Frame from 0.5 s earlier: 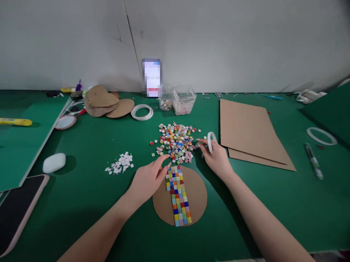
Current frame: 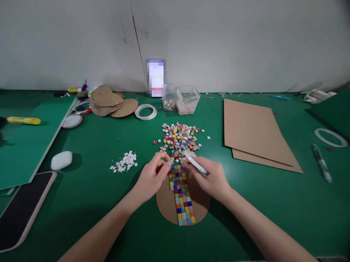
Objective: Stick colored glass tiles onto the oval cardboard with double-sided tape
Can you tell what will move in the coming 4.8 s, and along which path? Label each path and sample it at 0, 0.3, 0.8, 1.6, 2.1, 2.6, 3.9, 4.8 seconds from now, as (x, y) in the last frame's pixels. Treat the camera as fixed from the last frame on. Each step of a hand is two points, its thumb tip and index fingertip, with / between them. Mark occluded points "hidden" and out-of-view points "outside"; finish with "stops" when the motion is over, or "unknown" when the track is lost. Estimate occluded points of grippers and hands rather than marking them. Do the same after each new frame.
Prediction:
white double-sided tape roll: (195, 164) (191, 169) (191, 167) (200, 175) (204, 175) (200, 174) stops
small glass mosaic tile: (172, 159) (178, 169) (183, 178) hidden hidden hidden (177, 180) hidden
left hand: (171, 162)/(172, 166) (181, 172)/(179, 182) (183, 177)/(178, 187) (187, 191)/(180, 199) (184, 184)/(179, 193) (186, 192)/(179, 195) (175, 172)/(176, 189) (183, 184)/(178, 191)
right hand: (190, 167)/(185, 163) (181, 179)/(179, 171) (180, 190)/(179, 161) (182, 175)/(185, 203) (181, 172)/(185, 193) (182, 183)/(186, 196) (182, 178)/(183, 194) (180, 175)/(182, 191)

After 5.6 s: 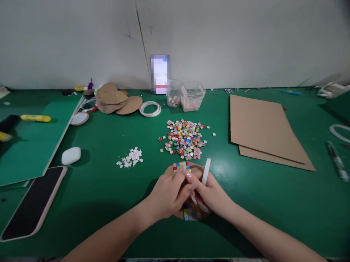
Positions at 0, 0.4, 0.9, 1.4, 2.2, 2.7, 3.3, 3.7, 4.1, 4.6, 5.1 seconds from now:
white double-sided tape roll: (206, 172) (206, 171) (209, 169) (204, 171) (205, 169) (205, 171) (203, 171) (201, 175) (204, 176) (210, 177) (213, 177)
small glass mosaic tile: hidden (190, 180) (184, 166) hidden hidden hidden hidden hidden (189, 175) hidden hidden
left hand: (191, 182)/(191, 183) (186, 178)/(187, 186) (184, 165)/(181, 184) (195, 188)/(184, 190) (192, 186)/(182, 187) (193, 186)/(180, 191) (194, 183)/(183, 187) (187, 179)/(182, 191) (186, 179)/(183, 193) (184, 176)/(187, 187) (185, 176)/(187, 184)
right hand: (185, 171)/(191, 190) (191, 169)/(197, 198) (194, 162)/(196, 192) (184, 176)/(190, 190) (186, 175)/(190, 188) (187, 175)/(183, 187) (187, 173)/(179, 182) (186, 175)/(178, 186) (188, 176)/(184, 193) (185, 180)/(189, 191) (188, 176)/(184, 181)

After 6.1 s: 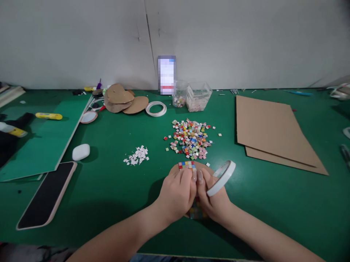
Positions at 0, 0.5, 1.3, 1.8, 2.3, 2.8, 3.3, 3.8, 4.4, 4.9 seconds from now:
white double-sided tape roll: (221, 178) (224, 179) (228, 185) (229, 166) (227, 157) (211, 170) (218, 175) (221, 175) (263, 131) (218, 125)
small glass mosaic tile: hidden hidden (200, 187) (202, 163) (198, 166) (194, 169) hidden hidden hidden hidden
left hand: (194, 178)/(195, 183) (193, 177)/(197, 178) (191, 172)/(196, 183) (183, 162)/(188, 173) (186, 168)/(186, 179) (188, 173)/(189, 183) (198, 176)/(197, 184) (192, 165)/(191, 179) (203, 114)/(197, 140) (193, 113)/(187, 133)
right hand: (197, 177)/(193, 183) (198, 177)/(194, 186) (200, 184)/(194, 189) (205, 162)/(198, 163) (204, 157)/(203, 173) (198, 170)/(193, 186) (203, 173)/(191, 176) (203, 171)/(195, 185) (221, 119)/(192, 130) (197, 122)/(187, 129)

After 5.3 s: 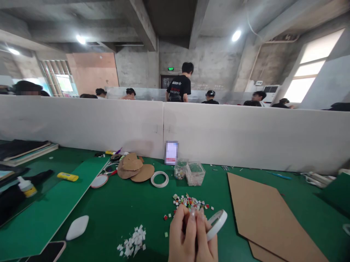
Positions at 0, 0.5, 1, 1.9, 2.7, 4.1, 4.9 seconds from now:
white double-sided tape roll: (215, 225) (218, 226) (221, 227) (234, 246) (226, 226) (228, 236) (228, 235)

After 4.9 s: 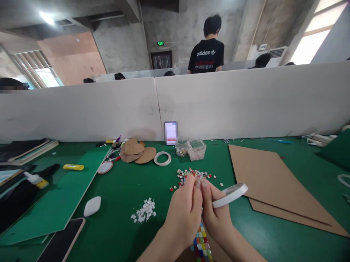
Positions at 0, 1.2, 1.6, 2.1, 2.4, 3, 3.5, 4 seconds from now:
white double-sided tape roll: (230, 195) (229, 192) (230, 192) (231, 191) (227, 192) (234, 203) (240, 200) (236, 199)
small glass mosaic tile: hidden (195, 179) (197, 177) hidden hidden hidden (203, 182) hidden
left hand: (197, 183)/(198, 197) (195, 181)/(193, 197) (196, 179)/(195, 195) (200, 181)/(198, 195) (194, 184)/(193, 196) (195, 185)/(195, 201) (198, 187)/(201, 201) (196, 190)/(202, 196)
right hand: (200, 184)/(192, 194) (196, 185)/(195, 199) (199, 184)/(197, 198) (201, 183)/(196, 195) (196, 185)/(195, 198) (198, 195)/(186, 185) (208, 194)/(194, 179) (202, 195)/(188, 181)

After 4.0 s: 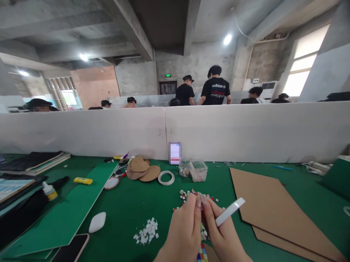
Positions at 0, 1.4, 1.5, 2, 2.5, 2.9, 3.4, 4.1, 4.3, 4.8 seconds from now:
white double-sided tape roll: (230, 212) (225, 211) (224, 212) (229, 217) (225, 211) (222, 206) (220, 209) (218, 211) (217, 213) (215, 214)
small glass mosaic tile: hidden hidden hidden hidden hidden (194, 201) (191, 209) stops
left hand: (198, 204)/(203, 211) (197, 198)/(197, 212) (196, 200)/(198, 213) (198, 205)/(201, 210) (196, 201)/(201, 208) (193, 204)/(196, 214) (189, 215)/(197, 223) (186, 219)/(192, 226) (185, 221)/(189, 230) (183, 219)/(189, 228)
right hand: (203, 206)/(192, 196) (203, 209)/(195, 198) (202, 209)/(195, 199) (200, 219)/(196, 203) (199, 205)/(192, 197) (195, 204)/(188, 203) (196, 210)/(191, 215) (197, 212)/(193, 219) (198, 216)/(191, 219) (201, 221)/(191, 220)

